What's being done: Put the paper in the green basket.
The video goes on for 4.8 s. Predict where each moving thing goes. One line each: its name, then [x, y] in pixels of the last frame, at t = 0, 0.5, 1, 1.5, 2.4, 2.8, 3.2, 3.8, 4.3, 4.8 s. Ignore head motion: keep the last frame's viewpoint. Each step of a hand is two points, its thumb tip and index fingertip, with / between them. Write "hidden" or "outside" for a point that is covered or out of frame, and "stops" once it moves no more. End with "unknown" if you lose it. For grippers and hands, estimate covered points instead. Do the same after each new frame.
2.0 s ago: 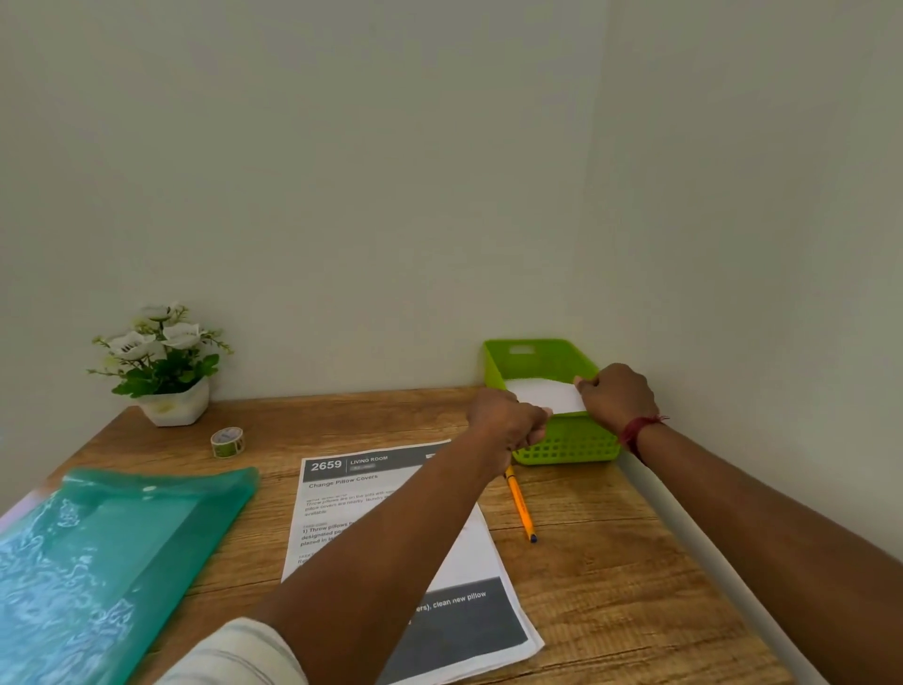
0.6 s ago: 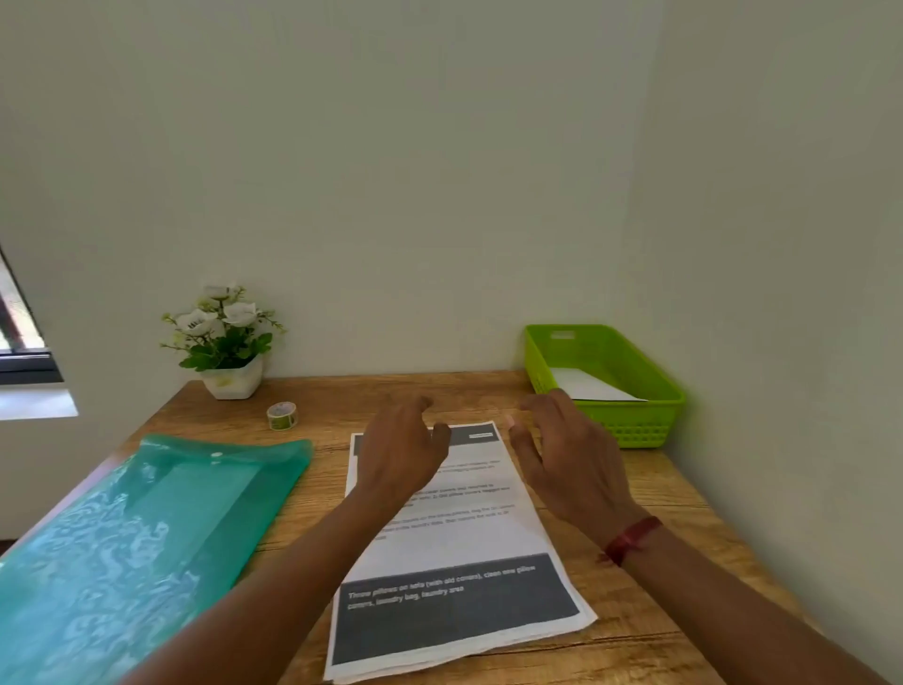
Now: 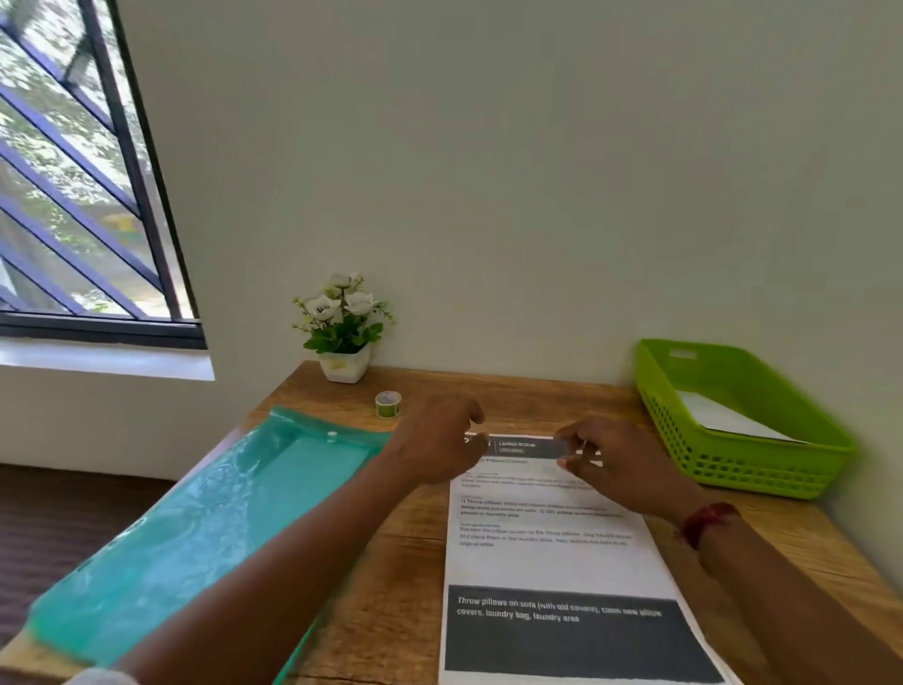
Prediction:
white printed sheet numbered 2659: [557, 544] [553, 535] [550, 534] [550, 534] [554, 540] [546, 533] [550, 534] [548, 533] [542, 517] [536, 526]
left hand: [488, 432]/[484, 411] [457, 471]/[457, 428] [430, 446]/[427, 412] [431, 431]/[425, 383] [539, 477]/[495, 413] [536, 474]/[482, 409] [538, 477]/[494, 401] [498, 453]/[502, 422] [470, 440]/[497, 424] [483, 473]/[488, 463]
right hand: [560, 459]/[557, 439] [552, 468]/[545, 438] [555, 471]/[546, 447] [551, 466]/[550, 453] [560, 476]/[579, 416] [556, 473]/[571, 417] [551, 479]/[555, 420] [588, 449]/[579, 417] [589, 446]/[582, 436] [581, 469]/[563, 453]

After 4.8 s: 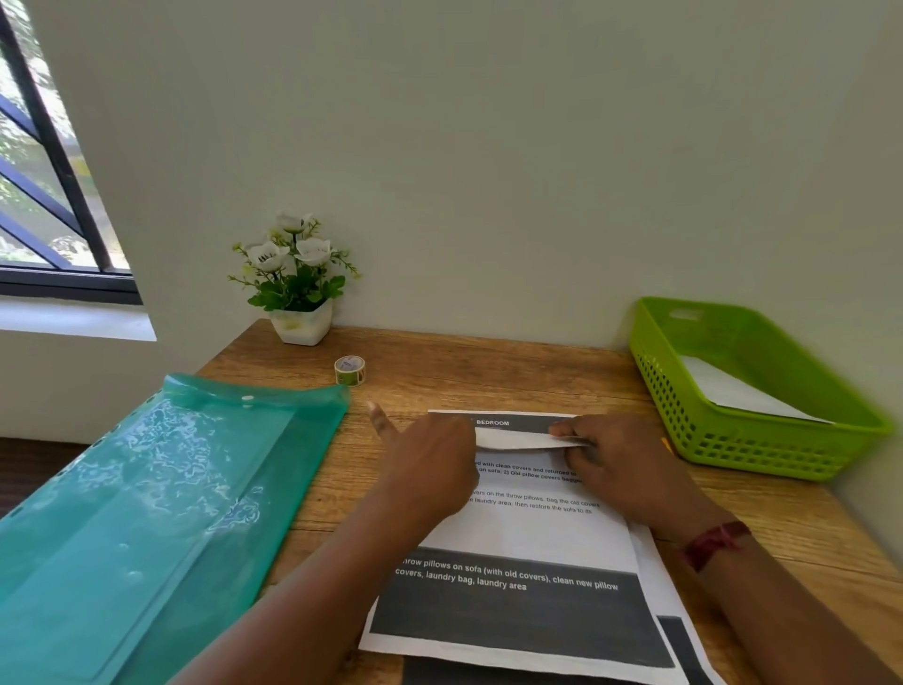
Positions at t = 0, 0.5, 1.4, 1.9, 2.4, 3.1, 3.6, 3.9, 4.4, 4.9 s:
white printed sheet numbered 2659: [515, 516] [517, 534] [511, 525] [513, 526] [512, 527] [510, 516] [512, 487] [507, 489] stops
left hand: [455, 456]/[462, 442] [506, 488]/[498, 435] [487, 474]/[469, 422] [467, 462]/[440, 409] [468, 461]/[454, 410] [467, 455]/[454, 401] [469, 409]/[457, 399] [464, 423]/[458, 414] [446, 426]/[471, 421] [509, 499]/[482, 430]
right hand: [569, 450]/[549, 431] [523, 478]/[525, 429] [529, 477]/[534, 430] [544, 466]/[551, 424] [542, 463]/[548, 412] [548, 445]/[557, 409] [564, 417]/[574, 408] [557, 430]/[562, 425] [554, 448]/[535, 430] [516, 485]/[515, 437]

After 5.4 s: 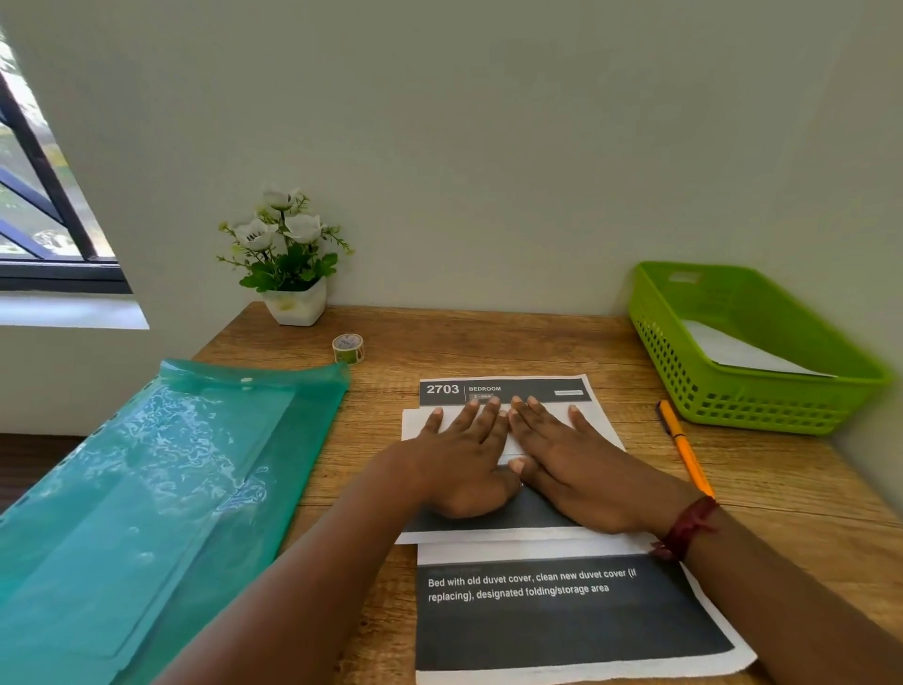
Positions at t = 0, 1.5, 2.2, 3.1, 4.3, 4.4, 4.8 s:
white printed sheet numbered 2659: [509, 463] [508, 461] [508, 461] [501, 423] [504, 413] stops
left hand: [523, 464]/[508, 406] [456, 450]/[449, 365] [458, 451]/[451, 391] [450, 379]/[443, 368] [479, 440]/[476, 396] [483, 445]/[479, 393] [499, 450]/[486, 395]
right hand: [512, 462]/[507, 407] [548, 442]/[543, 394] [550, 439]/[536, 390] [568, 391]/[557, 362] [539, 439]/[534, 395] [535, 443]/[534, 395] [516, 449]/[506, 399]

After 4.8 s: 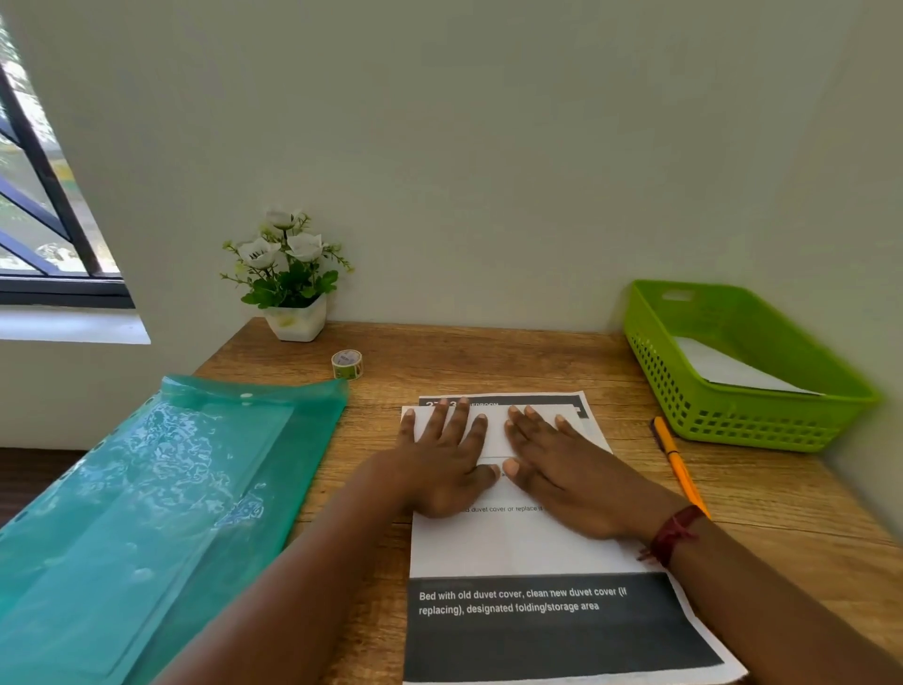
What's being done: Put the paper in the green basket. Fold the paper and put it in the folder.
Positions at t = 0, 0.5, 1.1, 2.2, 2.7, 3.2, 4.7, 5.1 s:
white printed sheet numbered 2659: [497, 431] [496, 428] [503, 430] [506, 433] [504, 433] [494, 435] [357, 461] [357, 461]
teal plastic folder: [167, 511] [167, 511] [167, 511] [167, 511] [167, 511] [167, 511] [189, 526] [198, 518]
left hand: [495, 466]/[482, 411] [504, 463]/[493, 410] [497, 460]/[471, 405] [451, 437]/[420, 394] [448, 437]/[421, 394] [443, 421]/[428, 393] [112, 428]/[107, 437] [106, 417]/[85, 422]
right hand: [511, 465]/[502, 416] [504, 462]/[498, 410] [519, 447]/[525, 402] [536, 452]/[548, 402] [536, 453]/[548, 401] [530, 449]/[542, 396] [235, 442]/[248, 406] [297, 383]/[277, 384]

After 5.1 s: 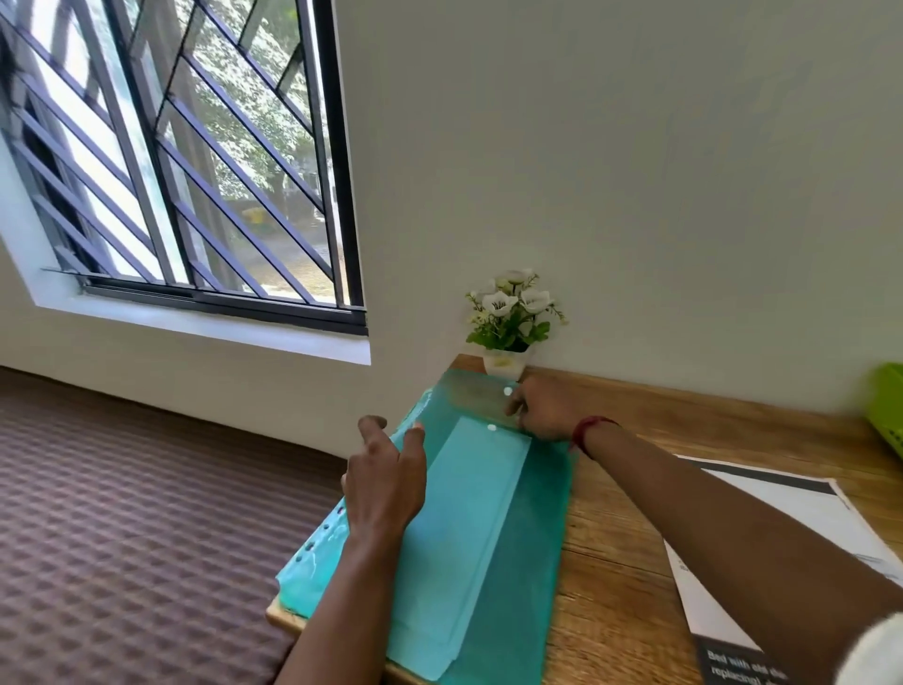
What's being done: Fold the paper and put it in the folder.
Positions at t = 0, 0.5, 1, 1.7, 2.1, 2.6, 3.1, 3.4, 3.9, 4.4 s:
long white envelope: hidden hidden hidden [470, 483] [499, 413] [538, 357] [569, 367] [641, 415] [721, 452] [707, 468]
teal plastic folder: [451, 523] [460, 519] [463, 521] [461, 521] [456, 525] [457, 532] [455, 540] [458, 524] stops
left hand: [410, 424]/[389, 425] [412, 419]/[389, 421] [414, 419]/[391, 421] [416, 418]/[391, 421] [418, 426]/[396, 427] [422, 432]/[402, 432] [423, 429]/[400, 423] [488, 394]/[463, 382] [783, 517]/[753, 404] [729, 518]/[702, 399]
right hand: [526, 418]/[505, 416] [503, 424]/[510, 427] [513, 432]/[505, 429] [513, 376]/[510, 368] [550, 328]/[545, 323] [603, 294]/[597, 289] [667, 326]/[671, 322] [767, 389]/[782, 386] [842, 436]/[846, 431] [825, 447]/[827, 436]

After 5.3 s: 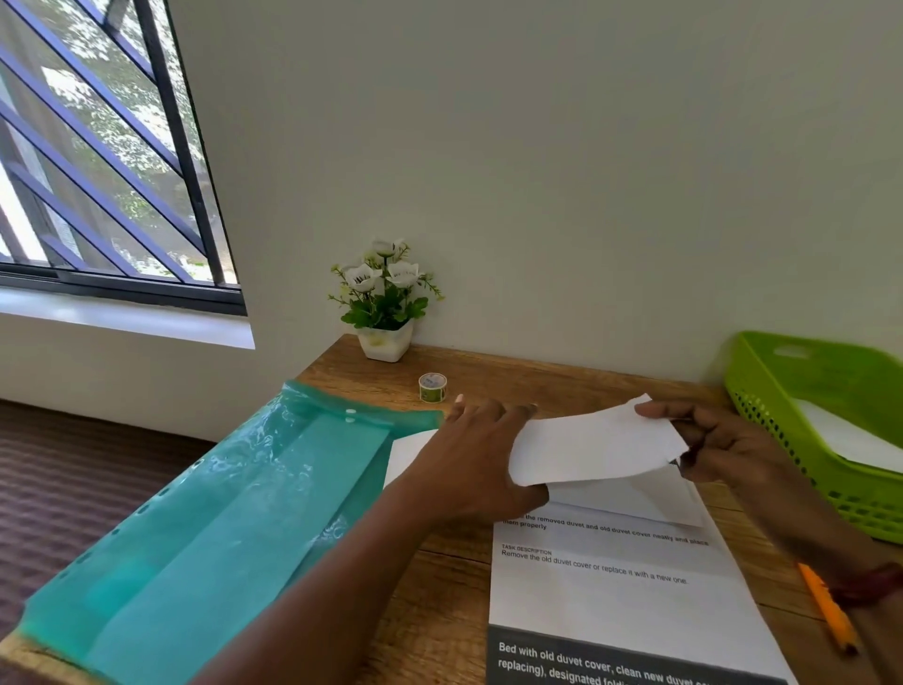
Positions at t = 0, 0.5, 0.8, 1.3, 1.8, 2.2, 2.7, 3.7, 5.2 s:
white printed sheet numbered 2659: [600, 496] [600, 496] [600, 496] [600, 496] [600, 496] [600, 496] [600, 496] [600, 496] [572, 480]
long white envelope: [536, 449] [552, 468] [561, 470] [579, 458] [575, 436] [557, 422] [543, 415] [520, 424] [485, 411]
left hand: [549, 483]/[535, 397] [556, 507]/[552, 409] [559, 509]/[556, 412] [561, 507]/[559, 412] [571, 470]/[568, 383] [571, 480]/[604, 390] [524, 450]/[570, 347] [533, 480]/[551, 363] [474, 437]/[478, 365]
right hand: [688, 466]/[640, 423] [654, 473]/[646, 442] [660, 464]/[640, 440] [684, 436]/[670, 409] [694, 437]/[691, 410] [681, 439]/[662, 427] [661, 443]/[649, 439] [625, 430]/[614, 424] [598, 498]/[613, 445]

